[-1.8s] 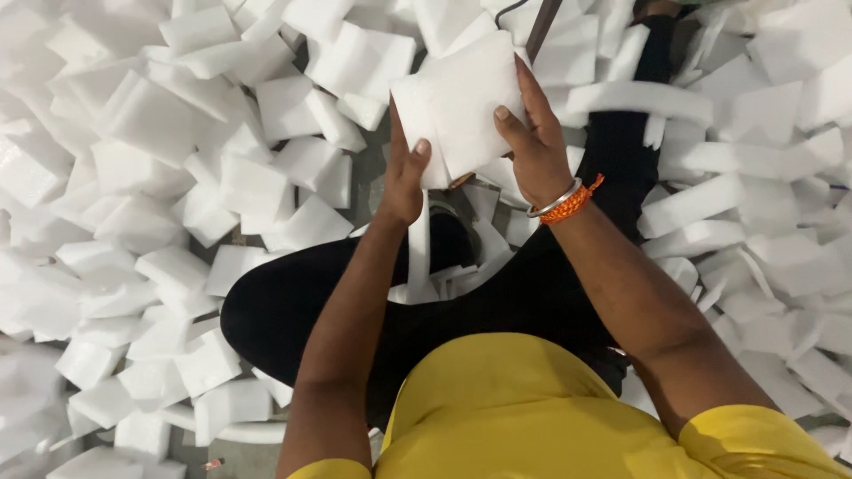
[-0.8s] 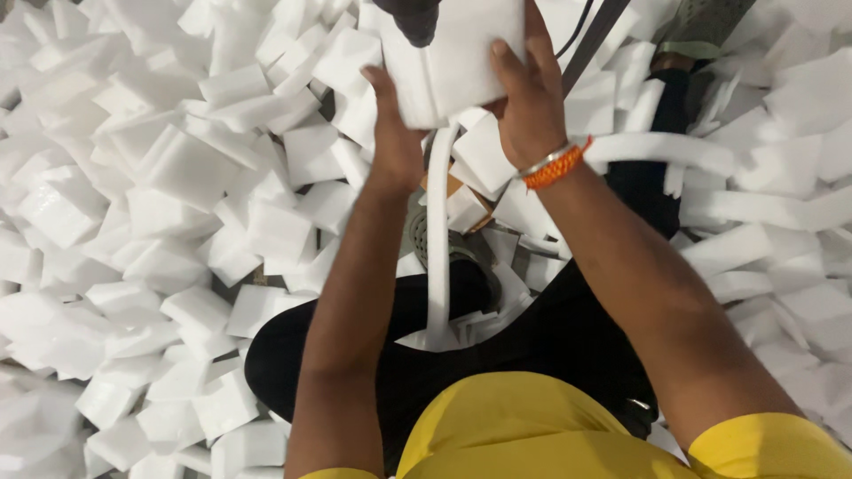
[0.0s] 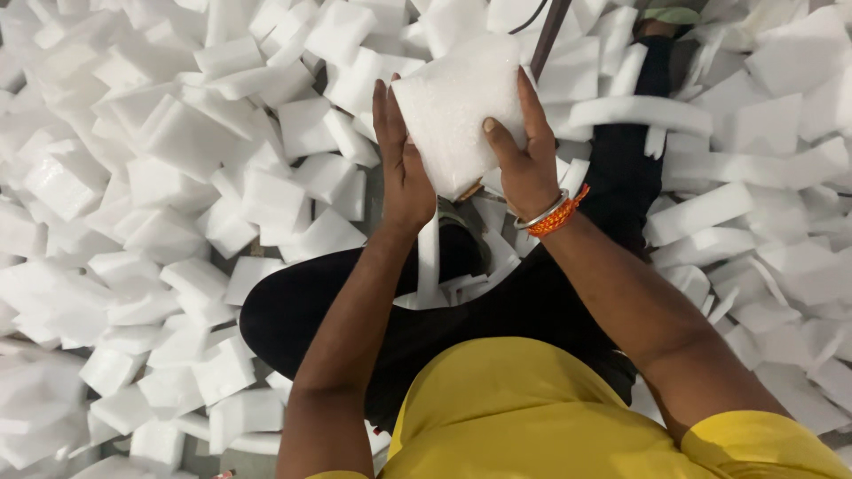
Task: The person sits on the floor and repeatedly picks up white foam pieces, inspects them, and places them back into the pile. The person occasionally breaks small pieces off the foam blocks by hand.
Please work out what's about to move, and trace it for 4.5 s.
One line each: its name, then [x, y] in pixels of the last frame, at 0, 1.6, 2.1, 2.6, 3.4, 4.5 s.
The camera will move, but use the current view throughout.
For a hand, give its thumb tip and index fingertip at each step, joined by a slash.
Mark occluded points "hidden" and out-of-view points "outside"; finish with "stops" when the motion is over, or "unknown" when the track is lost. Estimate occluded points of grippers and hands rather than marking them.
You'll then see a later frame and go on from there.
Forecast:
white foam corner piece: [472, 133] [472, 133] [472, 133] [463, 157] [490, 289] [453, 284]
white square foam piece: [518, 196] [518, 196] [518, 196] [518, 196] [518, 196] [616, 240]
left hand: [409, 138]/[394, 86] [57, 355]/[73, 334] [499, 212]/[491, 151] [488, 202]/[483, 134] [508, 309]/[496, 275] [477, 297]/[472, 276]
right hand: [489, 127]/[515, 73] [527, 252]/[521, 248] [536, 290]/[532, 281] [540, 291]/[535, 282] [532, 290]/[534, 270] [656, 241]/[662, 228]

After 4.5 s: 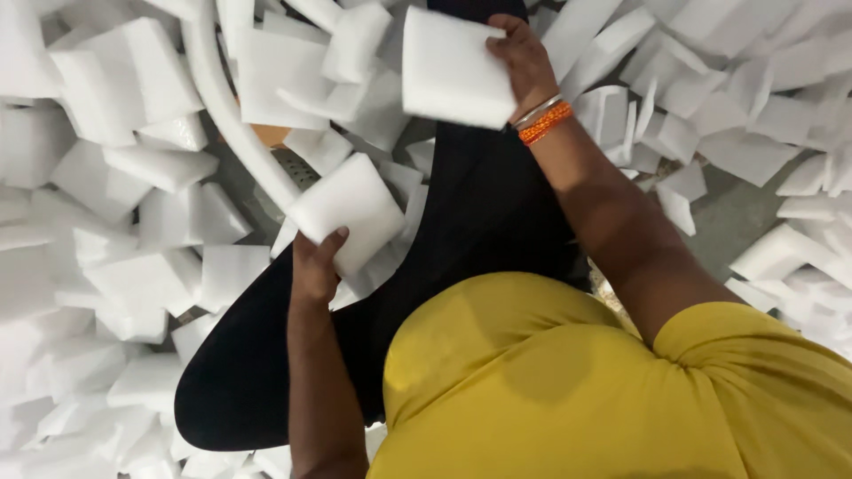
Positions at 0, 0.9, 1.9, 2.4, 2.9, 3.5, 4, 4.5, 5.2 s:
white foam corner piece: [347, 213] [361, 223] [332, 233] [328, 242] [336, 253] [351, 231] [339, 251] [317, 301] [227, 233]
white foam corner piece: hidden hidden hidden hidden [782, 201] [565, 203] [430, 269] [353, 287] [251, 218]
left hand: [344, 233]/[336, 209] [368, 238]/[353, 214] [337, 252]/[329, 221] [334, 257]/[329, 226] [347, 267]/[340, 232] [352, 257]/[328, 234] [340, 280]/[304, 250] [319, 336]/[272, 256] [187, 257]/[190, 204]
right hand: [491, 48]/[491, 26] [668, 43]/[691, 42] unknown

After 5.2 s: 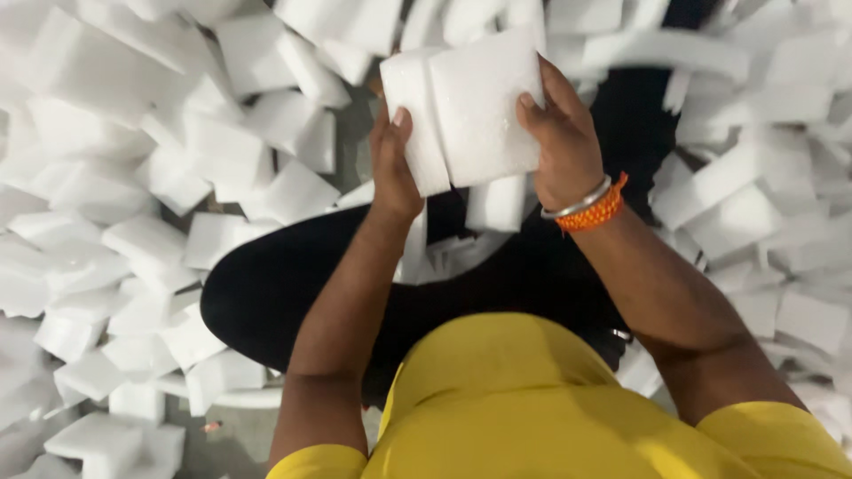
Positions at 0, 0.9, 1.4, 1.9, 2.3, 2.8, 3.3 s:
white foam corner piece: [413, 122] outside [360, 6] [393, 68] [380, 49] outside outside
white foam corner piece: [487, 109] outside outside [455, 53] [447, 34] outside outside
left hand: [404, 110]/[409, 80] outside outside [423, 144]/[357, 28] [412, 75]/[372, 7] outside outside
right hand: [519, 101]/[514, 52] outside outside [487, 4]/[472, 6] [482, 54]/outside outside outside

